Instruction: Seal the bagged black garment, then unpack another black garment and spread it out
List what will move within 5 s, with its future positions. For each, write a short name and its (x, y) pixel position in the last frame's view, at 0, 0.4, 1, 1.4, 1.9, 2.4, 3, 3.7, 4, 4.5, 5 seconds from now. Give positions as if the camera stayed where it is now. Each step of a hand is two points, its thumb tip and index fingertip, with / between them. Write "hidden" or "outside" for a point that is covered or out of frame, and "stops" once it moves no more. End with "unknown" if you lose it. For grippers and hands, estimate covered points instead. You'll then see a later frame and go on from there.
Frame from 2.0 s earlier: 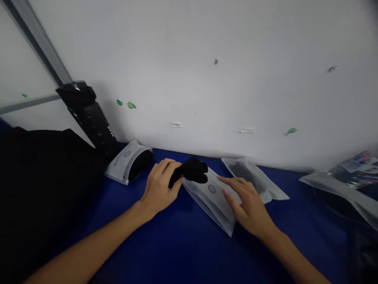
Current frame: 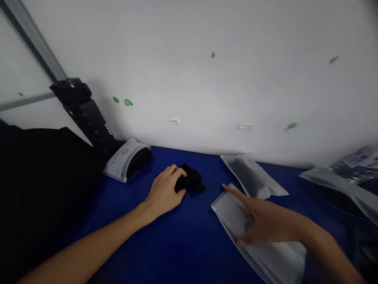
black garment: (189, 179) (189, 179) (190, 179) (192, 179) (199, 190) (200, 188) (193, 186) (187, 181) (186, 183) (186, 192) (188, 197)
empty frosted zip bag: (259, 238) (269, 240) (290, 263) (298, 255) stops
left hand: (179, 186)/(186, 179) (179, 187)/(186, 179) (184, 187)/(187, 178) (186, 181)/(190, 176) (189, 187)/(197, 183) (176, 180)/(193, 175) (166, 174)/(178, 169) (201, 205)/(196, 203) (204, 209)/(186, 214) (207, 242)/(185, 235) (184, 189)/(180, 187)
right hand: (242, 240)/(224, 184) (236, 217)/(235, 180) (244, 224)/(245, 213) (209, 206)/(202, 190) (203, 207)/(200, 206) (217, 191)/(214, 189) (216, 192)/(211, 189) (223, 190)/(215, 187) (221, 188)/(216, 187) (218, 190)/(213, 188) (208, 210)/(205, 184)

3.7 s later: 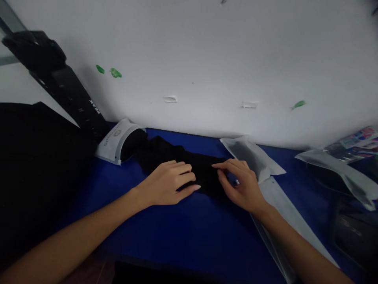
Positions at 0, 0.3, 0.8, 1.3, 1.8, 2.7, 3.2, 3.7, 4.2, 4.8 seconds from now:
black garment: (184, 163) (183, 165) (183, 174) (185, 179) (184, 197) (182, 206) (184, 207) (184, 209) stops
left hand: (198, 186)/(193, 183) (201, 189)/(183, 194) (203, 218)/(182, 213) (181, 170)/(177, 169) (189, 178)/(179, 184) (182, 169)/(175, 153) (183, 171)/(185, 164) (189, 175)/(199, 161) (187, 174)/(187, 175) (198, 183)/(181, 187)
right hand: (220, 171)/(212, 169) (219, 169)/(213, 168) (215, 171)/(210, 169) (205, 190)/(202, 165) (211, 178)/(206, 179) (216, 171)/(211, 161) (214, 173)/(207, 166) (217, 176)/(207, 170) (219, 182)/(208, 178) (228, 176)/(217, 177)

